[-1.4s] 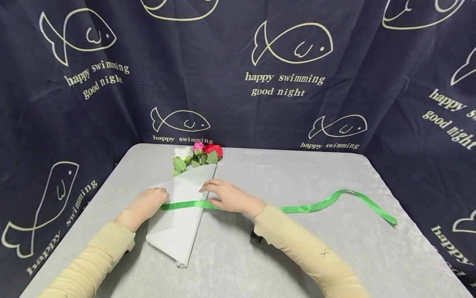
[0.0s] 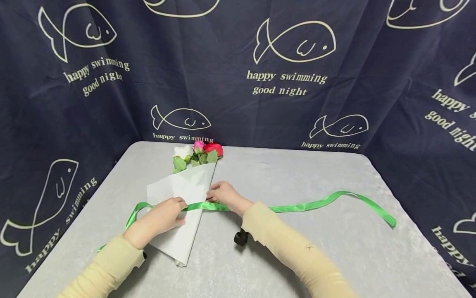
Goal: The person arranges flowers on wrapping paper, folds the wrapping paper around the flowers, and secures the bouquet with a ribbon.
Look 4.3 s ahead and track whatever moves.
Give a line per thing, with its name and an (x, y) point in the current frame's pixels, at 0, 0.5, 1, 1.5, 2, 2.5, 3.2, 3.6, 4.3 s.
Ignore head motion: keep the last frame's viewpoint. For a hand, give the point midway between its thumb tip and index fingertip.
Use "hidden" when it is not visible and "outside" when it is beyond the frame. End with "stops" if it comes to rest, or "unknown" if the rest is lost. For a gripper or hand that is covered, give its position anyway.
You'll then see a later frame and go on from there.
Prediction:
rose bouquet wrapped in white paper: (187, 195) (186, 192) (186, 192) (187, 192) (187, 192) (191, 189) (200, 163) (209, 149) (228, 139)
green satin ribbon: (217, 207) (213, 209) (212, 211) (213, 213) (214, 214) (219, 212) (227, 211) (232, 224) (250, 209)
left hand: (189, 216) (191, 212) (190, 213) (190, 213) (183, 212) (181, 214) (181, 212) (182, 207) (180, 191)
right hand: (210, 194) (199, 200) (196, 200) (195, 201) (197, 198) (201, 192) (212, 168) (222, 150) (243, 142)

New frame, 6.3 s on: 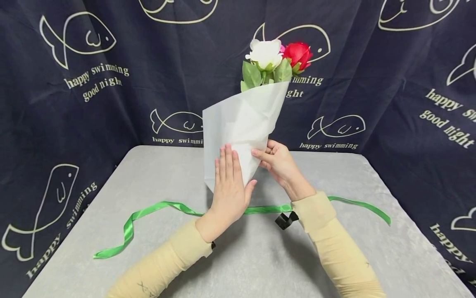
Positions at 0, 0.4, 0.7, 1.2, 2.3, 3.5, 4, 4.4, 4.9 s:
rose bouquet wrapped in white paper: (245, 131) (251, 131) (249, 130) (243, 133) (244, 136) (254, 145) (254, 147) (255, 147) (242, 138)
left hand: (249, 167) (247, 165) (247, 164) (254, 174) (254, 174) (257, 177) (255, 174) (253, 171) (244, 162)
right hand: (257, 148) (256, 153) (253, 158) (250, 163) (257, 161) (274, 151) (273, 147) (269, 155) (252, 189)

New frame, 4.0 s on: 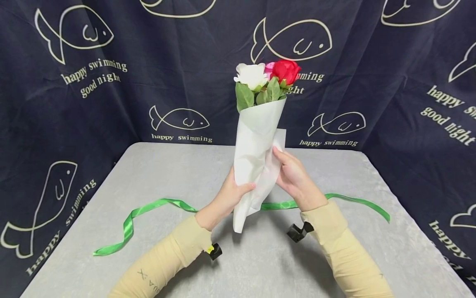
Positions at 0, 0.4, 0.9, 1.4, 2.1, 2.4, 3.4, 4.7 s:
rose bouquet wrapped in white paper: (254, 145) (256, 145) (242, 135) (239, 140) (243, 146) (240, 146) (253, 150) (258, 169)
left hand: (255, 172) (253, 168) (244, 159) (239, 158) (246, 161) (242, 160) (254, 167) (257, 181)
right hand: (273, 144) (270, 152) (252, 186) (253, 186) (248, 193) (254, 190) (258, 202) (265, 172)

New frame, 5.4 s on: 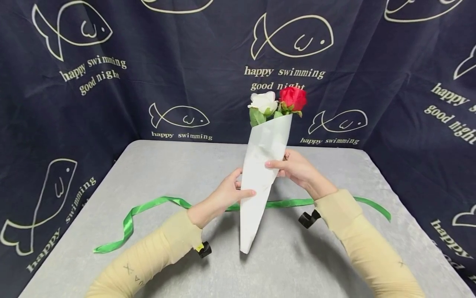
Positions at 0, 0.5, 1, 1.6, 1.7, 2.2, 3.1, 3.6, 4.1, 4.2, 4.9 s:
rose bouquet wrapped in white paper: (263, 164) (261, 169) (254, 189) (252, 196) stops
green satin ribbon: (236, 208) (236, 208) (236, 208) (236, 208) (236, 208) (236, 208) (236, 208) (236, 208) (236, 208) (236, 208) (267, 206)
left hand: (259, 183) (259, 208) (254, 209) (259, 222) (258, 222) (257, 224) (259, 231) stops
right hand: (270, 161) (268, 161) (262, 178) (260, 185) (260, 185) (260, 187) (265, 187) (290, 190) (314, 195) (317, 198) (328, 198)

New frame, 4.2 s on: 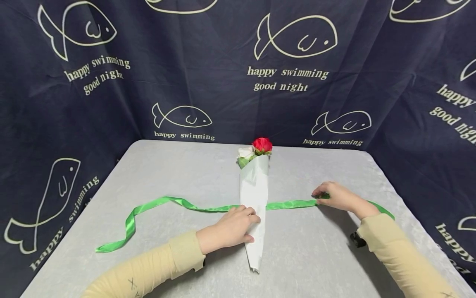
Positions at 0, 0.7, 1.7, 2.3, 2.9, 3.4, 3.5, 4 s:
green satin ribbon: (234, 207) (270, 208) (263, 206) (263, 208) (267, 207) (268, 208) (268, 208) (264, 206)
right hand: (319, 199) (331, 199) (346, 176) (346, 180) (331, 196) (329, 197) (329, 195) (326, 177)

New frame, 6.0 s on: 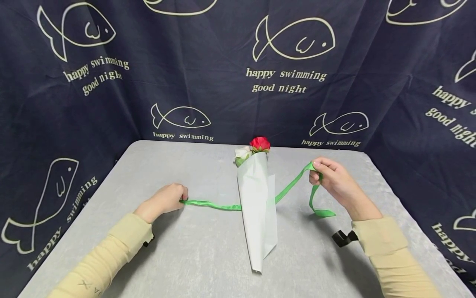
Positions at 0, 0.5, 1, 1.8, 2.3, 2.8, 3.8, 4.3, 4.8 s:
left hand: (187, 204) (192, 188) (197, 191) (201, 190) (200, 179) (204, 172) (224, 161) (237, 165) (248, 166)
right hand: (319, 168) (320, 168) (319, 168) (316, 167) (315, 166) (314, 165) (306, 165) (295, 164) (283, 162)

